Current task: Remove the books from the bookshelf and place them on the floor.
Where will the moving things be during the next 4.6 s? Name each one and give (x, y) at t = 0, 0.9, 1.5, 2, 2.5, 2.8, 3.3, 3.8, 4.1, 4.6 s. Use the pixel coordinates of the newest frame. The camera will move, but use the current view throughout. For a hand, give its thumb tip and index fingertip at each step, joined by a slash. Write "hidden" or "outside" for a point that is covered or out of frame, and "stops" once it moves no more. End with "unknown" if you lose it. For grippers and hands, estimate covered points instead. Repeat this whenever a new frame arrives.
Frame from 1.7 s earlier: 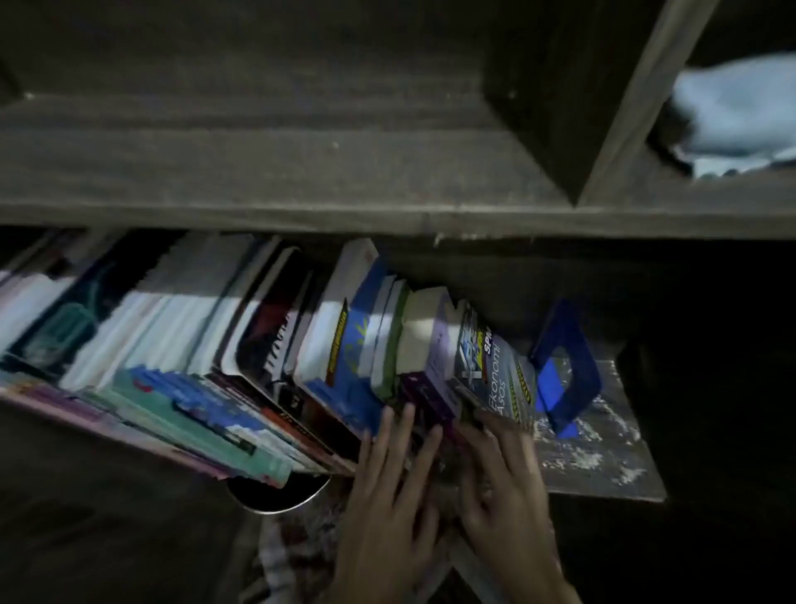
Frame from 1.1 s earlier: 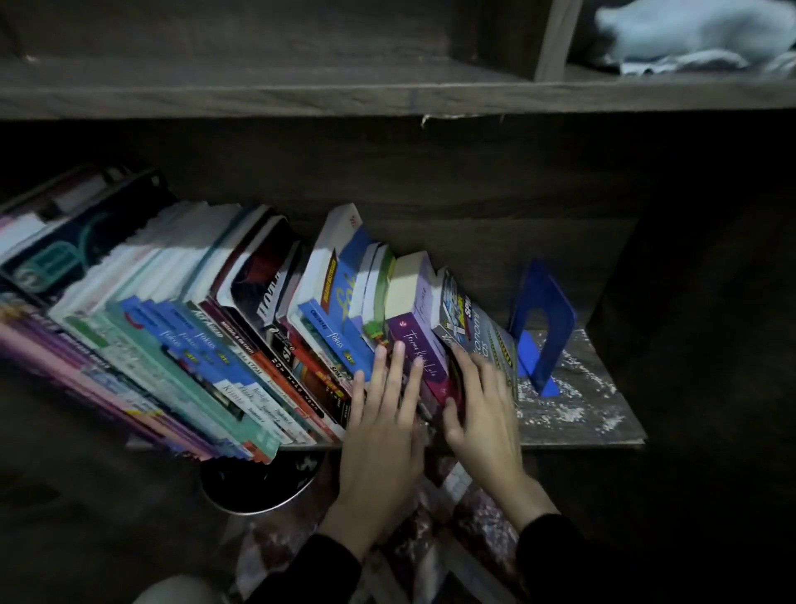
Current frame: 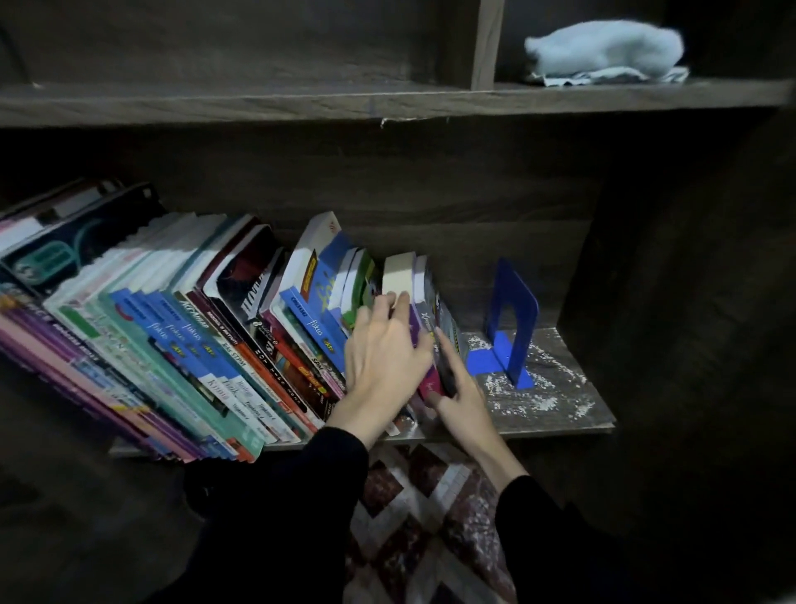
grey Ekonomi Asas book with thick purple book: (425, 324) (455, 386) outside (509, 584) (508, 584) (494, 580) stops
bunch of books with green Concise cover: (357, 286) (357, 286) (357, 286) (357, 286) (357, 286) (357, 286) (357, 286) (398, 321) (409, 321) (424, 356)
left hand: (421, 316)/(400, 275) (414, 349)/(395, 294) (471, 567)/(460, 525) (493, 583)/(489, 539) (489, 572)/(480, 546) (464, 524)/(470, 533) (359, 324)/(354, 286) (406, 313)/(380, 261) (448, 320)/(402, 270) (392, 329)/(375, 272)
right hand: (420, 395)/(431, 323) (477, 376)/(539, 279) (487, 597)/(477, 523) outside/(514, 550) (507, 588)/(501, 535) (476, 550)/(470, 539) (386, 365)/(371, 362) (397, 407)/(408, 328) (404, 410)/(418, 342) (435, 343)/(475, 271)

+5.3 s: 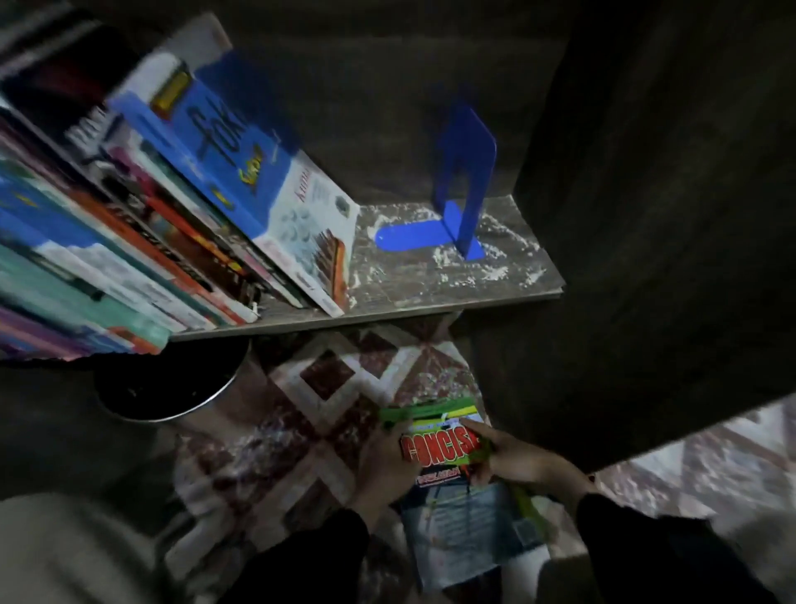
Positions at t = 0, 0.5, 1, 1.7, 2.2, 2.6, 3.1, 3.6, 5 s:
bunch of books with green Concise cover: (458, 488) (453, 459) (448, 455) (419, 445) stops
bunch of books with blue Fokus Kimia 4 cover: (255, 187) (255, 187) (255, 187) (255, 187) (282, 167) (318, 165) (303, 174) (291, 166) (312, 387)
left hand: (422, 469)/(415, 426) (427, 435)/(422, 406) (419, 439)/(422, 411) (262, 271)/(257, 226) (252, 153)/(106, 39) (355, 154)/(223, 24) (293, 152)/(245, 120) (289, 154)/(136, 12) (174, 331)/(40, 193)
right hand: (480, 489)/(457, 424) (473, 448)/(474, 406) (457, 437)/(462, 406) (325, 271)/(296, 256) (251, 285)/(255, 156) (296, 280)/(313, 156) (311, 273)/(300, 174) (304, 277)/(293, 179) (340, 351)/(369, 211)

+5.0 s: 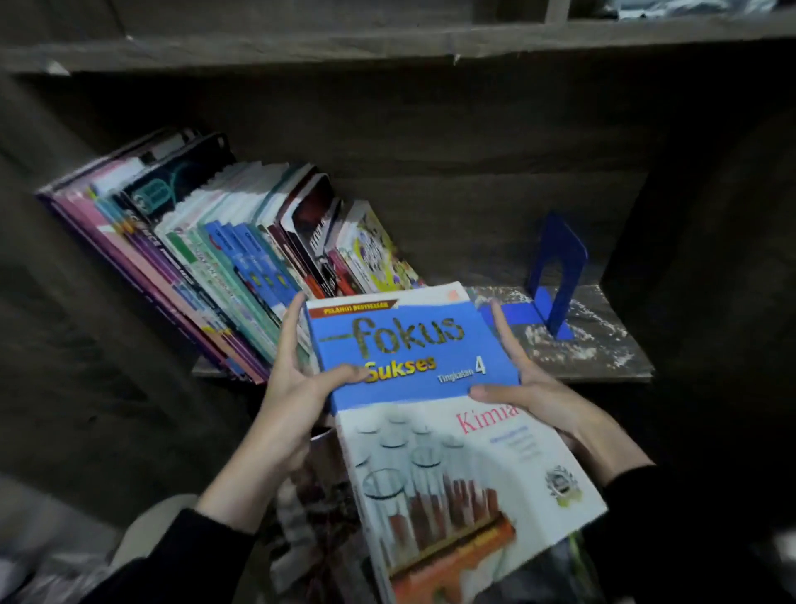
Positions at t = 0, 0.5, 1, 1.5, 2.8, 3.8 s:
bunch of books with blue Fokus Kimia 4 cover: (435, 430) (525, 543) (541, 521) (539, 521) (509, 498) (509, 498)
bunch of comics with yellow cover: (373, 259) (373, 259) (373, 259) (373, 259) (385, 260) (433, 384)
left hand: (369, 372)/(312, 284) (488, 508)/(482, 470) (506, 503)/(503, 476) (502, 499)/(498, 480) (387, 250)/(357, 210) (376, 348)/(363, 321)
right hand: (468, 401)/(490, 301) (554, 536)/(537, 478) (574, 523)/(555, 479) (566, 517)/(557, 473) (376, 343)/(392, 260) (446, 359)/(459, 279)

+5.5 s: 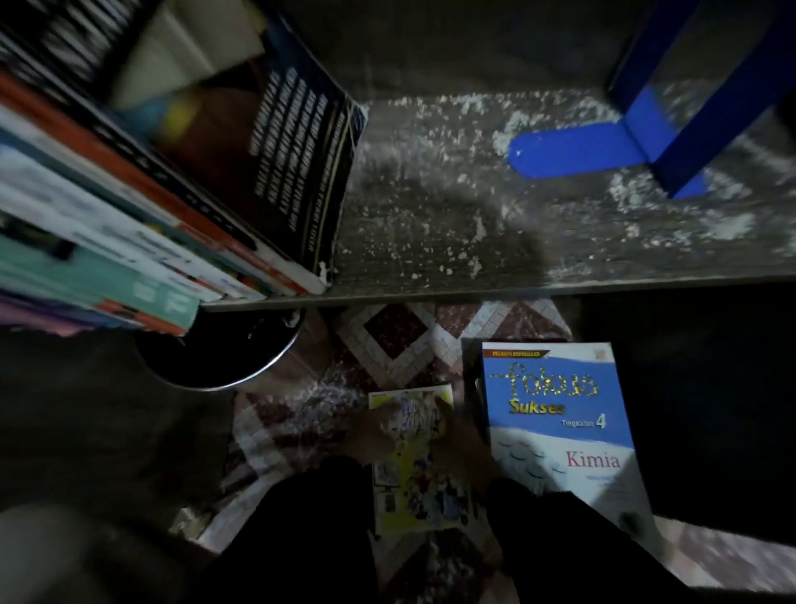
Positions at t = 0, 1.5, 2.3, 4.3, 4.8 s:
bunch of comics with yellow cover: (417, 461) outside outside hidden hidden
bunch of books with black Hot Tips cover: (218, 137) (267, 56) (250, 78) (414, 454) (400, 448)
right hand: (435, 438)/(442, 393) (77, 126)/outside unknown

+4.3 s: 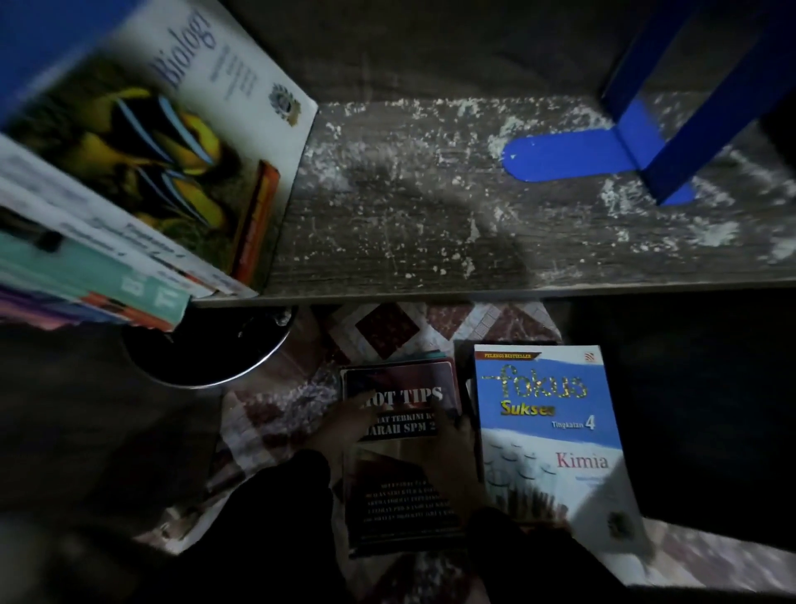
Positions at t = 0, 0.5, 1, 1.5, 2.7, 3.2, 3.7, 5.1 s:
bunch of books with black Hot Tips cover: (404, 455) (387, 444) stops
bunch of books with blue Fokus Biologi cover: (162, 143) (162, 143) (120, 28) (123, 26) (394, 394) (561, 527) (564, 442) hidden
blue Fokus Kimia book with teal books: (81, 276) (81, 276) (81, 276) (81, 276) (81, 276) (81, 276) (81, 276) (98, 52)
left hand: (381, 415)/(380, 391) (372, 320)/(379, 277) unknown
right hand: (422, 443)/(428, 403) (352, 336)/(338, 297) outside outside (471, 371)/outside (628, 559)/(560, 443) (599, 427)/(603, 373) outside

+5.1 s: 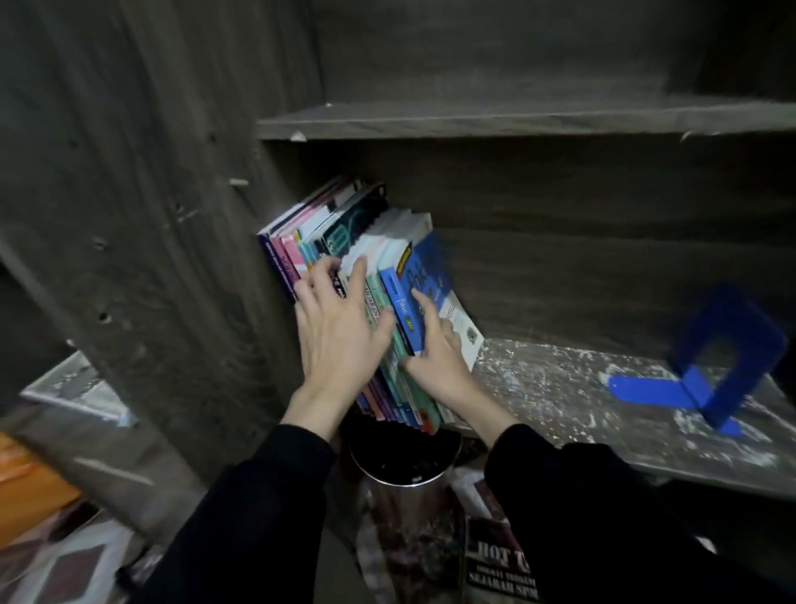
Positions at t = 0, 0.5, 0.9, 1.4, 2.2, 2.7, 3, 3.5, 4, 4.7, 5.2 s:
blue Fokus Kimia book with teal books: (420, 311) (450, 313) (468, 313) (505, 381) outside (538, 596) (529, 591) (511, 564) stops
bunch of books with green Bahasa Melayu cover: (363, 262) (363, 262) (363, 262) (363, 262) (363, 262) (363, 262) (363, 262) (363, 262) (395, 298) (420, 322) (524, 458)
left hand: (384, 302)/(355, 257) (474, 288)/(447, 246) (456, 281)/(413, 213) (473, 318)/(448, 280) (494, 527)/(492, 506) (481, 550)/(482, 506) (474, 553)/(474, 512) (486, 477)/(488, 477) (363, 307)/(335, 253) (415, 289)/(406, 242) (474, 346)/(454, 289)
right hand: (401, 360)/(408, 290) (428, 354)/(449, 289) (437, 389)/(454, 304) (503, 331)/(537, 286) (577, 591)/(556, 551) (554, 579)/(567, 565) (552, 585)/(556, 546) (509, 470)/(491, 466) (380, 343)/(373, 295) (420, 369)/(413, 312) (535, 383)/(527, 335)

